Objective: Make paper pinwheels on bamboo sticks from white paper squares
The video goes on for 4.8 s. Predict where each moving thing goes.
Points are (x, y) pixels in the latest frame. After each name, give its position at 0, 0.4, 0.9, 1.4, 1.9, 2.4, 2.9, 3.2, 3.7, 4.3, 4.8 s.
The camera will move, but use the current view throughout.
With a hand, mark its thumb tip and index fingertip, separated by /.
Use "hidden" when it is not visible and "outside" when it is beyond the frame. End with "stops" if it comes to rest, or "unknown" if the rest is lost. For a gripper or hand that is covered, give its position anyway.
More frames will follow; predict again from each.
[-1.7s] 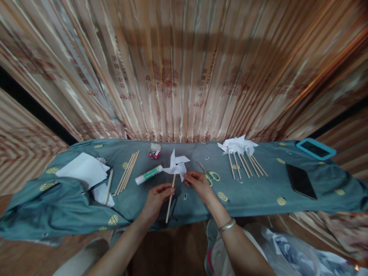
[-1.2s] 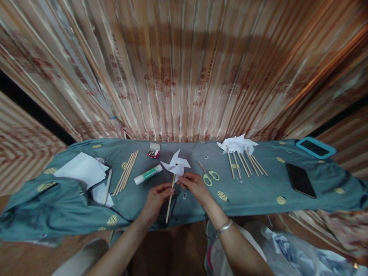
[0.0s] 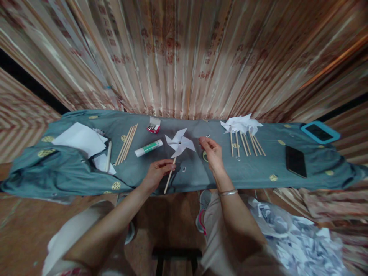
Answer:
white paper pinwheel on bamboo stick: (178, 147) (180, 150) (178, 149) (175, 147) (175, 146) (176, 146) (178, 145) (179, 144) (172, 137) (167, 131) (179, 127)
left hand: (178, 166)/(175, 163) (178, 167)/(176, 164) (177, 165)/(174, 162) (176, 163)/(172, 160) (176, 163)/(173, 160) (177, 162)/(174, 160) (179, 162)/(176, 159) (181, 162)/(179, 159) (177, 157)/(174, 155) (174, 153)/(171, 151) (175, 154)/(173, 151)
right hand: (200, 139)/(199, 141) (194, 143)/(193, 146) (191, 145)/(193, 149) (187, 148)/(189, 151) (185, 148)/(187, 151) (182, 150)/(184, 152) (178, 152)/(180, 155) (178, 153)/(179, 156) (173, 161)/(177, 165) (166, 170)/(170, 173) (177, 163)/(180, 166)

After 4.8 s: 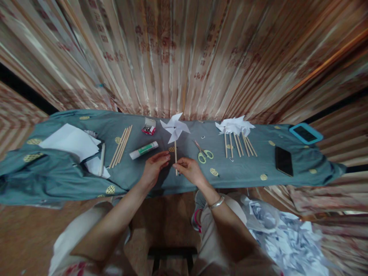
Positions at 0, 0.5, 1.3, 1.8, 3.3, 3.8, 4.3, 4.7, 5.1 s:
white paper pinwheel on bamboo stick: (175, 133) (216, 122) (222, 126) (221, 128) stops
left hand: (171, 157)/(169, 153) (171, 159)/(169, 156) (170, 160)/(168, 158) (170, 160)/(168, 158) (156, 169)/(157, 168) (140, 226)/(142, 226) (96, 202)/(103, 197) (90, 150)/(88, 148) (94, 156)/(92, 149)
right hand: (173, 165)/(176, 168) (209, 149)/(209, 154) (223, 147)/(225, 149) (224, 149)/(227, 150) (172, 165)/(170, 163) (170, 162)/(168, 162) stops

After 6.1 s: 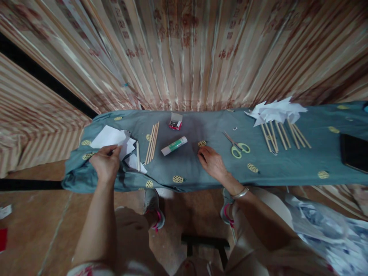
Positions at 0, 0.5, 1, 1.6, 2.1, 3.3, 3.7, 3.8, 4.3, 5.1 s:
white paper square: (115, 141) (159, 139) (197, 151) (203, 157) (203, 160) (201, 157) stops
left hand: (120, 149)/(118, 147) (150, 141)/(145, 141) (187, 145)/(183, 145) (196, 150)/(191, 149) (198, 155)/(196, 148) (201, 174)/(210, 164) (205, 180)/(207, 163) stops
right hand: (199, 154)/(197, 156) (200, 154)/(197, 156) (208, 144)/(204, 145) (213, 159)/(208, 148) (210, 166)/(209, 166) (209, 157)/(208, 160) stops

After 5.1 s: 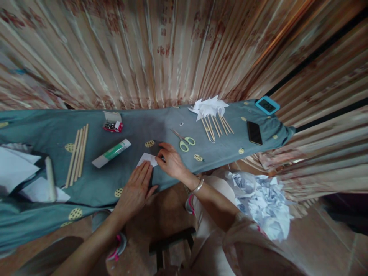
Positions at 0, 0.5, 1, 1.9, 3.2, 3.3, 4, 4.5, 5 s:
left hand: (157, 185)/(154, 166) (157, 186)/(153, 168) (157, 186)/(154, 167) (142, 170)/(144, 172) unknown
right hand: (156, 157)/(157, 160) (157, 159)/(157, 161) (157, 159)/(157, 161) (158, 163)/(158, 158) (159, 169)/(162, 169) (160, 169)/(162, 169) unknown

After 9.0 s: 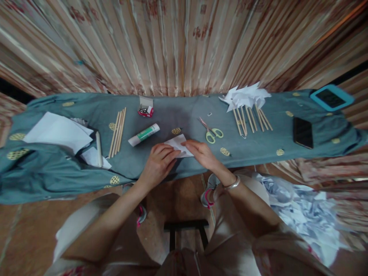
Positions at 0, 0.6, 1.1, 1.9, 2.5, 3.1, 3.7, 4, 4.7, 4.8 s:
left hand: (175, 158)/(180, 152) (167, 157)/(172, 156) (171, 160)/(171, 161) (179, 174)/(182, 158) (179, 174)/(180, 156) (178, 174)/(180, 155) (178, 174)/(178, 155) (177, 174)/(178, 156) (175, 175)/(177, 158) (174, 175)/(176, 159)
right hand: (186, 146)/(179, 148) (190, 155)/(185, 152) (185, 148)/(184, 150) (180, 147)/(178, 147) (181, 146)/(178, 144) (180, 146)/(177, 144) (178, 152)/(179, 143) (178, 152)/(178, 143) (185, 148)/(183, 141) (186, 148)/(184, 141)

